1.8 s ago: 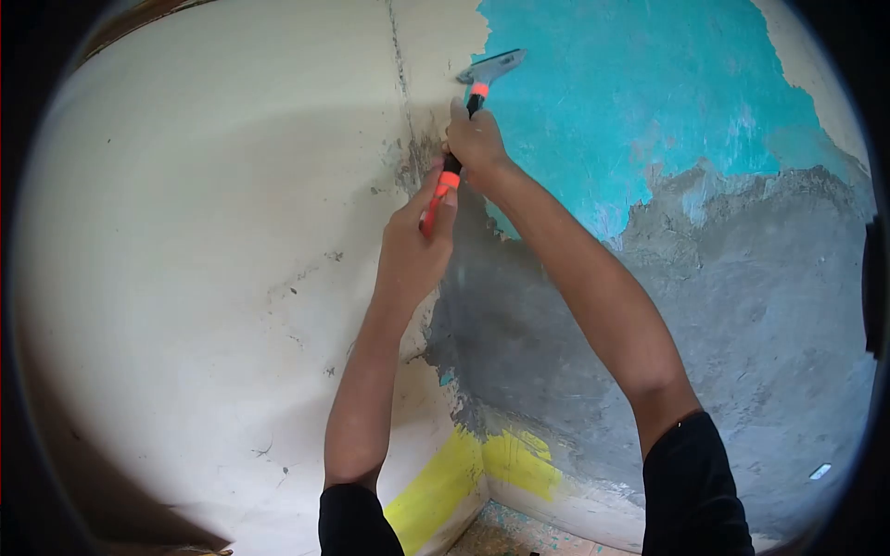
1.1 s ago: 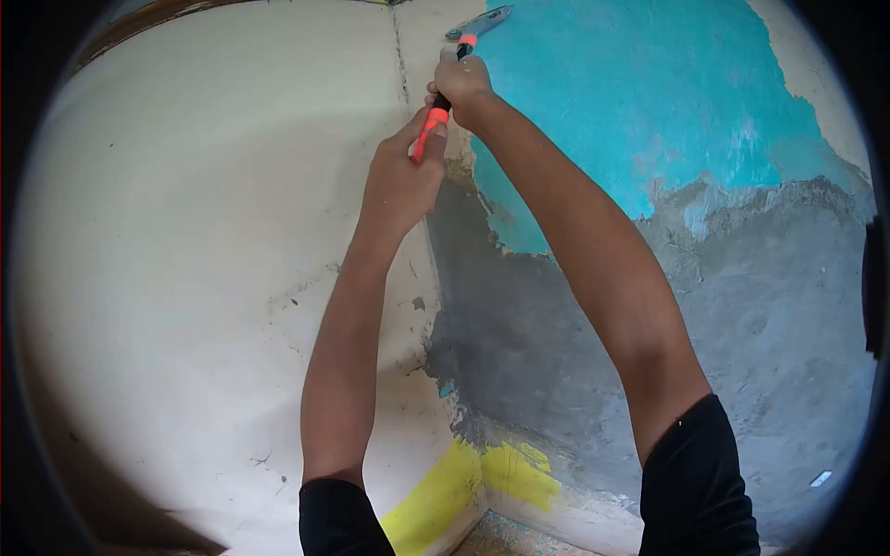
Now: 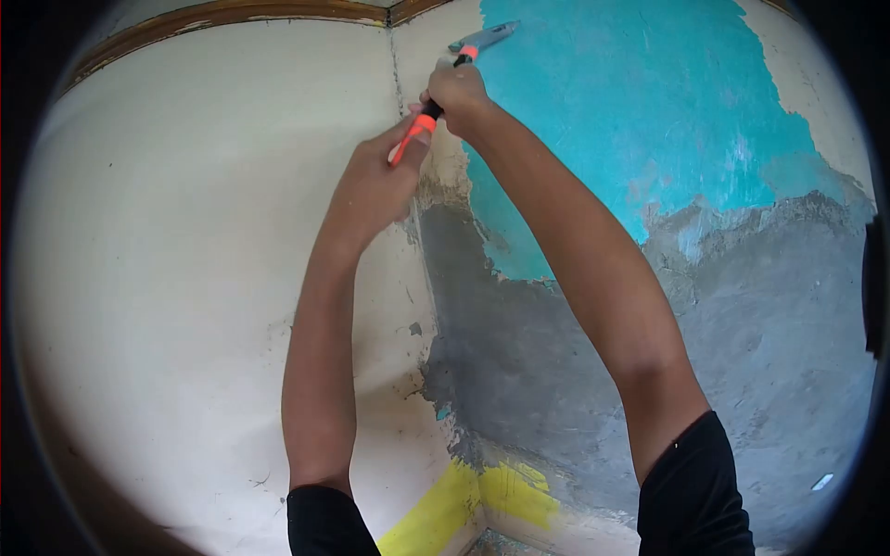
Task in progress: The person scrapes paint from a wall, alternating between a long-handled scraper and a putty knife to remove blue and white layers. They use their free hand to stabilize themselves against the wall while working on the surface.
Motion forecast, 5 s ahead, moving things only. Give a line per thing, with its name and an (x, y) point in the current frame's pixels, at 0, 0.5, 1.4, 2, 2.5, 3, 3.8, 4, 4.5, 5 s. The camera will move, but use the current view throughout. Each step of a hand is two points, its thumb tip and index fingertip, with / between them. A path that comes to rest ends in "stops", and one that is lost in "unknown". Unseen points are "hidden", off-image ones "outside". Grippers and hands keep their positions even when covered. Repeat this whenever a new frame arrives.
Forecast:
long-handled orange and black scraper: (445, 92) (468, 120) (466, 88) (559, 269) (604, 342) (633, 364) (629, 371) (629, 368) (640, 372) (640, 355)
green-handled putty knife: hidden hidden outside outside outside outside outside outside (636, 454) (609, 430)
left hand: (429, 134)/(421, 116) (461, 174)/(446, 144) (465, 138)/(467, 133) (566, 351)/(552, 306) (601, 404)/(592, 372) (638, 413)/(629, 387) (608, 441)/(608, 426) (613, 440)/(609, 425) (615, 468)/(622, 426) (619, 463)/(610, 433)
right hand: (423, 63)/(430, 77) (461, 81)/(460, 102) (447, 69)/(447, 78) (544, 225)/(548, 238) (600, 304)/(602, 305) (628, 320)/(617, 344) outside/(691, 516) outside (650, 425)/(635, 427) (619, 395)/(613, 392)

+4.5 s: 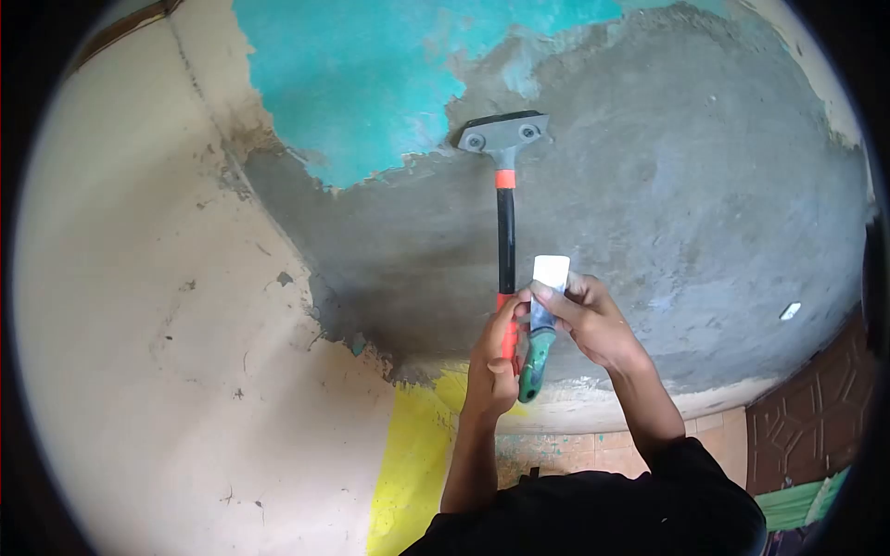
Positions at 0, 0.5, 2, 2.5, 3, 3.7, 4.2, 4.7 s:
long-handled orange and black scraper: (506, 234) (489, 215) (433, 472) (417, 468) hidden hidden hidden hidden
green-handled putty knife: (542, 327) (498, 308) (258, 100) (244, 79) (254, 74) (241, 79) (219, 66) (224, 75)
left hand: (517, 350)/(512, 300) (525, 342)/(501, 312) (259, 107)/(253, 95) (243, 85)/(240, 73) (249, 81)/(249, 73) (237, 85)/(237, 74) (218, 71)/(224, 59) (218, 85)/(224, 70)
right hand: (538, 291)/(524, 297) (479, 268)/(476, 266) (429, 482)/(430, 481) (422, 504)/(421, 501) (427, 502)/(424, 498) (559, 305)/(564, 285) (577, 248)/(598, 222) (582, 249)/(600, 224)

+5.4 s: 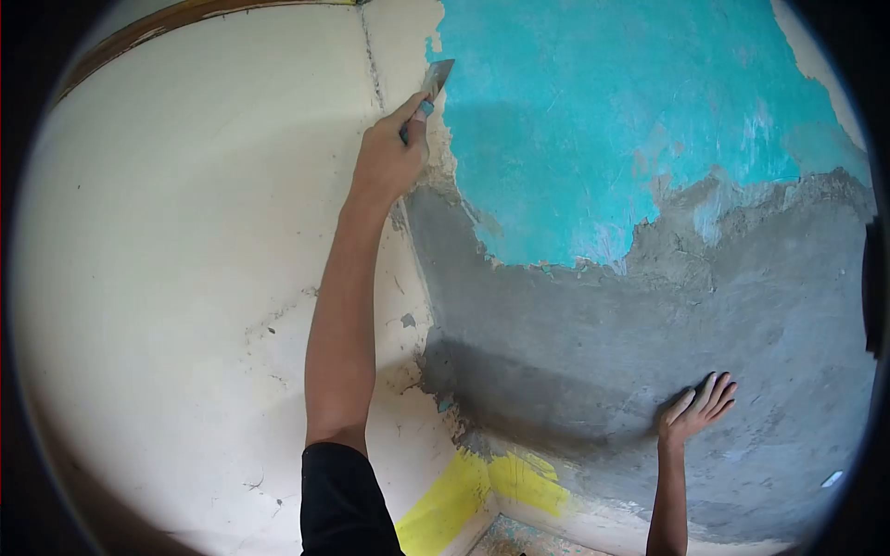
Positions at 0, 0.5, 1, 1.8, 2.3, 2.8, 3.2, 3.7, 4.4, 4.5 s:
green-handled putty knife: (424, 104) (424, 79) (426, 46) (441, 54) outside outside outside outside (438, 50) (432, 42)
left hand: (420, 111)/(425, 94) (421, 90)/(426, 74) (418, 49)/(422, 39) (438, 62)/(438, 52) outside outside outside outside (439, 57)/(441, 56) (439, 50)/(446, 58)

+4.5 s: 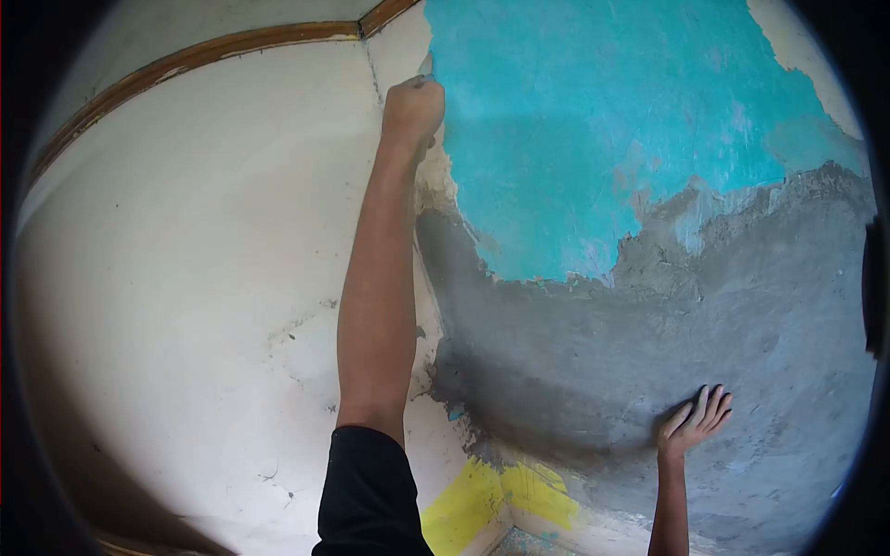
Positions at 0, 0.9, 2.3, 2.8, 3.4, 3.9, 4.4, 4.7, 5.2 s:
green-handled putty knife: (424, 81) (414, 64) (411, 59) (403, 50) (415, 49) (409, 44) (434, 101) (458, 184) (479, 250)
left hand: (429, 88)/(439, 93) (417, 76)/(419, 69) (410, 65)/(410, 57) (407, 55)/(406, 44) (422, 55)/(415, 41) (419, 53)/(409, 47) (435, 103)/(429, 93) (463, 190)/(459, 178) (488, 265)/(483, 251)

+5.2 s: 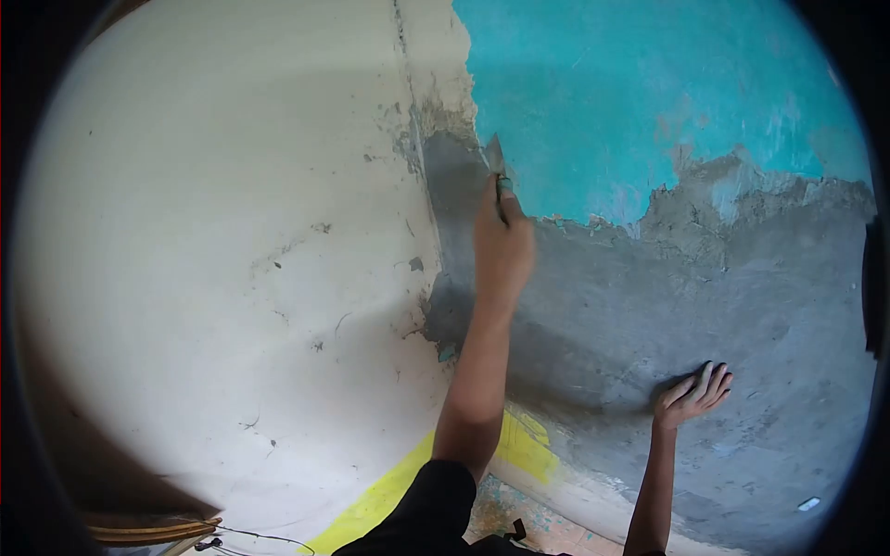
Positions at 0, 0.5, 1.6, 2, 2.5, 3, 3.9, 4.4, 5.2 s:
green-handled putty knife: (501, 178) (499, 181) (481, 186) (466, 172) (472, 186) (464, 173) (460, 149) (462, 149) (457, 141)
left hand: (510, 194)/(503, 180) (506, 195)/(495, 176) (486, 200)/(470, 174) (472, 191)/(462, 171) (474, 206)/(467, 177) (469, 190)/(458, 164) (466, 161)/(455, 146) (470, 166)/(468, 178) (460, 158)/(456, 176)

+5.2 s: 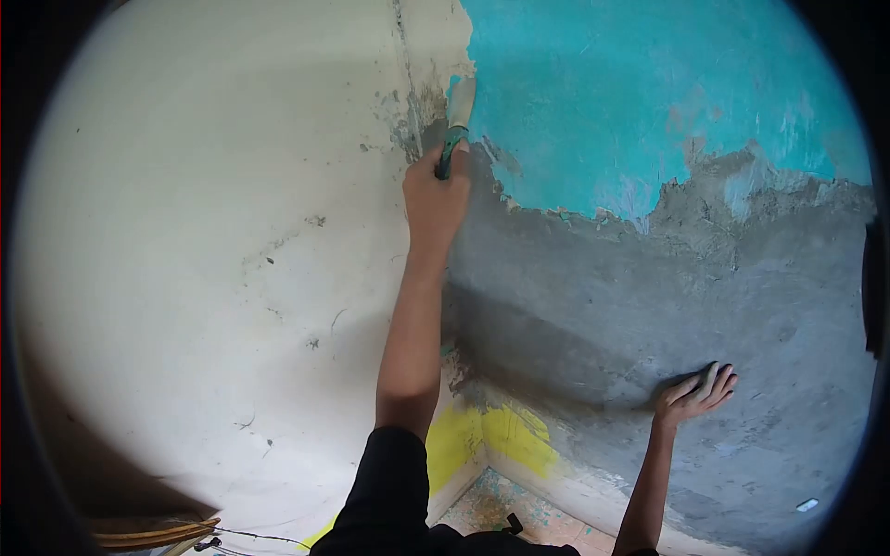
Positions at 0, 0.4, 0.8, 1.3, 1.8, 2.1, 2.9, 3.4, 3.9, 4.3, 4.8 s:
green-handled putty knife: (458, 129) (492, 167) (484, 145) (473, 133) (478, 133) (480, 124) (469, 117) (465, 117) (457, 115) (452, 118) (446, 122)
left hand: (461, 147)/(457, 166) (491, 173)/(509, 183) (479, 144)/(499, 159) (465, 126)/(479, 138) (472, 123)/(484, 132) (471, 114)/(482, 126) (454, 102)/(469, 114) (457, 106)/(472, 115) (438, 103)/(465, 109) (437, 108)/(465, 115) (438, 108)/(453, 113)

